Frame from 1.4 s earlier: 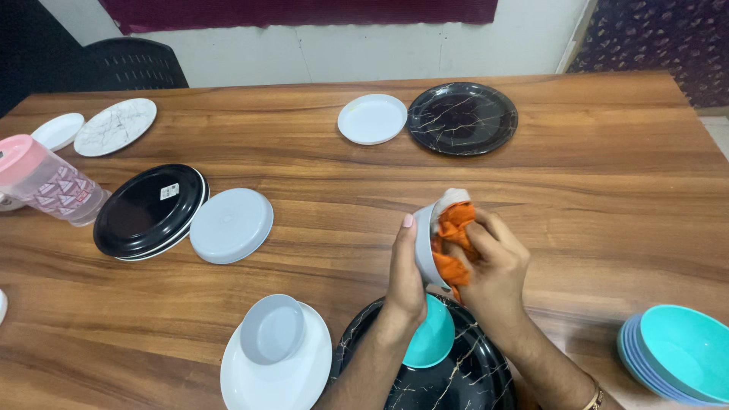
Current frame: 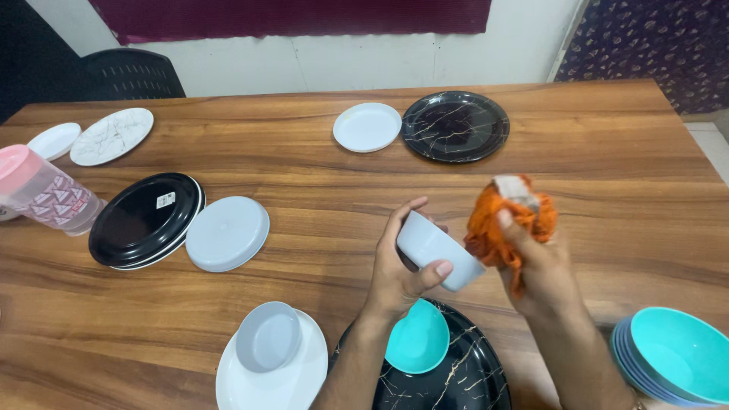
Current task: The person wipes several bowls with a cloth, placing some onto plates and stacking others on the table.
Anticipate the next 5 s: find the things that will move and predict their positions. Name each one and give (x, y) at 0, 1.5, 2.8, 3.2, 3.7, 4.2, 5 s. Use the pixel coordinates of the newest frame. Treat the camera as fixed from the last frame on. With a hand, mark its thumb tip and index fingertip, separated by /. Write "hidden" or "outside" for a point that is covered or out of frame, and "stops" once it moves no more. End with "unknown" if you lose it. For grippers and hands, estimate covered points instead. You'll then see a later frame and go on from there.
small grey bowl: (440, 252) (454, 128) stops
orange cloth: (513, 222) (518, 156) outside outside outside (521, 240) (487, 235)
turquoise bowl: (681, 353) hidden (712, 353) (712, 363) (675, 326) (411, 200) (407, 231)
left hand: (446, 262)/(423, 200) (461, 154)/(438, 140) (643, 344)/(666, 317) (644, 401)/(660, 392) (604, 357)/(616, 343) (416, 256)/(408, 230) (397, 242)/(423, 240)
right hand: (505, 215)/(502, 194) (515, 154)/(525, 149) outside outside outside (500, 252)/(518, 227) (478, 245)/(513, 189)

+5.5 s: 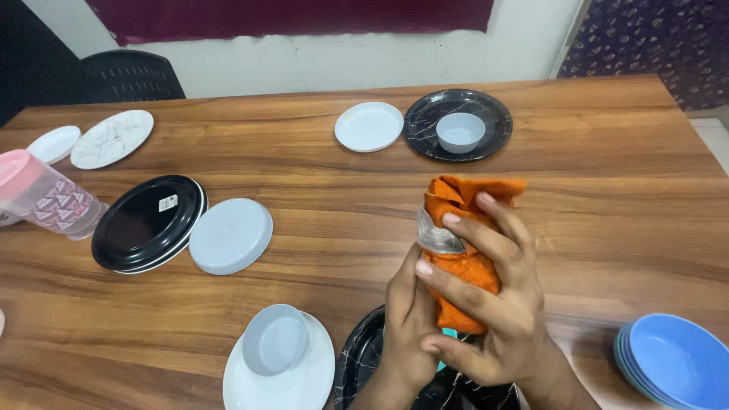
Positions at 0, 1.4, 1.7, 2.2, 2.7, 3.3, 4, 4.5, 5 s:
orange cloth: (462, 251) (516, 242) (510, 223) (449, 225) (567, 245) (530, 255) (483, 262) (468, 260) (466, 246)
turquoise bowl: hidden (471, 269) (508, 283) (504, 246) (490, 258) (441, 244) (441, 258) (435, 260) (433, 263)
left hand: (425, 264)/(455, 236) (556, 402)/(506, 277) (513, 356)/(519, 325) (532, 311)/(538, 272) (523, 339)/(498, 279) (428, 290)/(406, 193) (450, 275)/(450, 213) (443, 265)/(441, 211) (454, 285)/(440, 211)
right hand: (422, 331)/(428, 262) (507, 304)/(502, 267) (564, 234)/(514, 222) (562, 236)/(517, 233) (514, 259)/(519, 210) (492, 252)/(503, 224) (478, 287)/(481, 228) (462, 282)/(452, 244) (442, 284)/(439, 254)

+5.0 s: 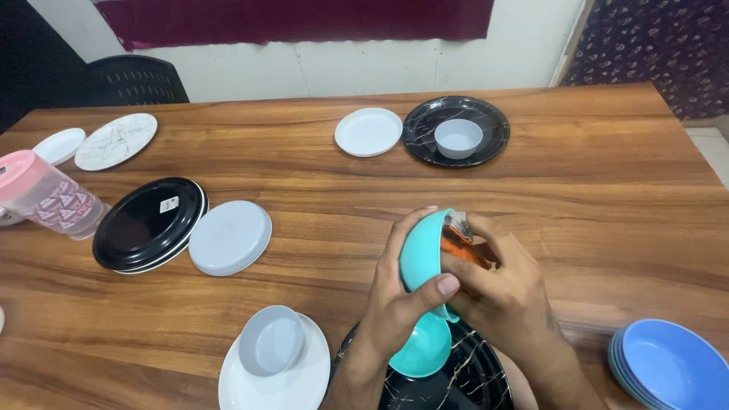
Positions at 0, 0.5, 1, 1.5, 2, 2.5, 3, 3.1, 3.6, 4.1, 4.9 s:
orange cloth: (461, 244) (478, 320) (503, 311) (527, 303) (482, 375) (519, 258) (507, 333) (514, 309) (495, 356) (478, 275) (465, 263)
turquoise bowl: (427, 260) (433, 269) (440, 265) (459, 270) (441, 287) (467, 282) (447, 285) (453, 279) (444, 286) (441, 258) (427, 233)
left hand: (447, 281)/(436, 210) (448, 315)/(444, 218) (484, 320)/(442, 217) (499, 357)/(462, 230) (481, 331)/(455, 238) (540, 370)/(457, 234) (464, 320)/(473, 239) (490, 336)/(460, 226) (469, 297)/(454, 238) (413, 260)/(426, 214) (442, 252)/(433, 264)
right hand: (438, 282)/(434, 251) (454, 303)/(440, 275) (442, 281)/(446, 257) (488, 278)/(483, 276) (463, 327)/(459, 307) (489, 275)/(499, 260) (487, 326)/(470, 317) (490, 298)/(479, 279) (477, 323)/(473, 313) (432, 328)/(450, 252) (451, 293)/(462, 258)

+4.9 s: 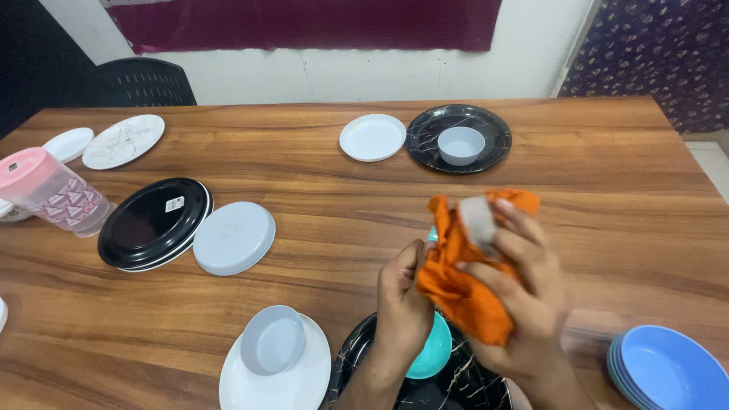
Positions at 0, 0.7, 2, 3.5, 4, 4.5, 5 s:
orange cloth: (473, 264) (516, 230) (513, 211) (521, 245) (514, 244) (496, 247) (499, 254)
turquoise bowl: (433, 236) (489, 279) (484, 261) (483, 271) (478, 248) (449, 242) (436, 236)
left hand: (448, 254)/(438, 267) (487, 299)/(482, 248) (511, 329)/(514, 270) (485, 340)/(500, 301) (495, 313)/(501, 260) (464, 290)/(467, 291) (420, 262)/(454, 252)
right hand: (458, 294)/(470, 259) (509, 242)/(506, 226) (536, 227)/(474, 227) (544, 253)/(521, 217) (530, 233)/(483, 219) (509, 254)/(495, 230) (529, 244)/(492, 231)

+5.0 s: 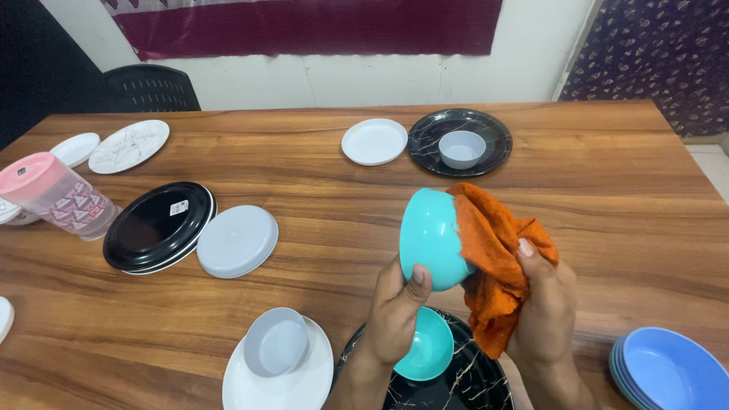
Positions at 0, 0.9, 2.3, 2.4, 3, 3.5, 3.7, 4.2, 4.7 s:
orange cloth: (497, 256) (502, 279) (494, 250) (482, 250) (488, 239) (442, 245) (468, 243) (426, 240) (495, 233)
turquoise bowl: (434, 239) (472, 246) (455, 241) (436, 236) (455, 253) (376, 220) (395, 230) (440, 256) (485, 281)
left hand: (418, 264)/(452, 254) (476, 305)/(487, 296) (508, 330)/(485, 232) (505, 316)/(473, 226) (493, 356)/(493, 247) (317, 260)/(422, 224) (419, 315)/(480, 271) (315, 267)/(423, 223) (506, 405)/(491, 324)
right hand: (525, 247)/(489, 234) (525, 238)/(480, 225) (500, 228)/(457, 216) (497, 240)/(456, 224) (492, 257)/(489, 228) (419, 296)/(428, 261) (438, 293)/(451, 256) (411, 295)/(417, 261) (514, 239)/(504, 216)

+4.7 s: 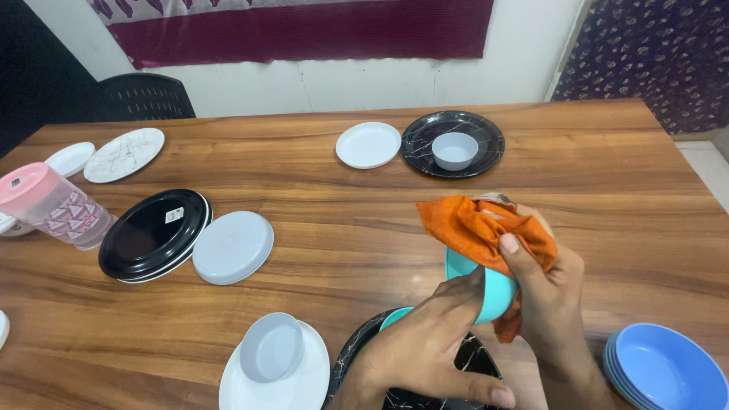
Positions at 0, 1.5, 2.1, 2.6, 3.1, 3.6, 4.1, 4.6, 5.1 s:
orange cloth: (490, 233) (493, 276) (527, 264) (500, 254) (444, 256) (491, 275) (532, 250) (508, 245) (517, 261)
turquoise bowl: (482, 281) (436, 239) (455, 252) (449, 252) (439, 250) (430, 248) (477, 281) (491, 308) (454, 252)
left hand: (504, 404)/(489, 325) (507, 326)/(468, 235) (502, 339)/(499, 253) (530, 387)/(511, 294) (332, 281)/(430, 232) (353, 278)/(427, 232) (479, 330)/(486, 313) (478, 377)/(512, 330) (480, 305)/(469, 230)
right hand: (509, 239)/(499, 217) (491, 231)/(467, 226) (541, 220)/(505, 209) (500, 282)/(516, 243) (437, 330)/(438, 298) (483, 276)/(475, 264) (546, 248)/(539, 238) (521, 229)/(507, 239) (520, 239)/(514, 232)

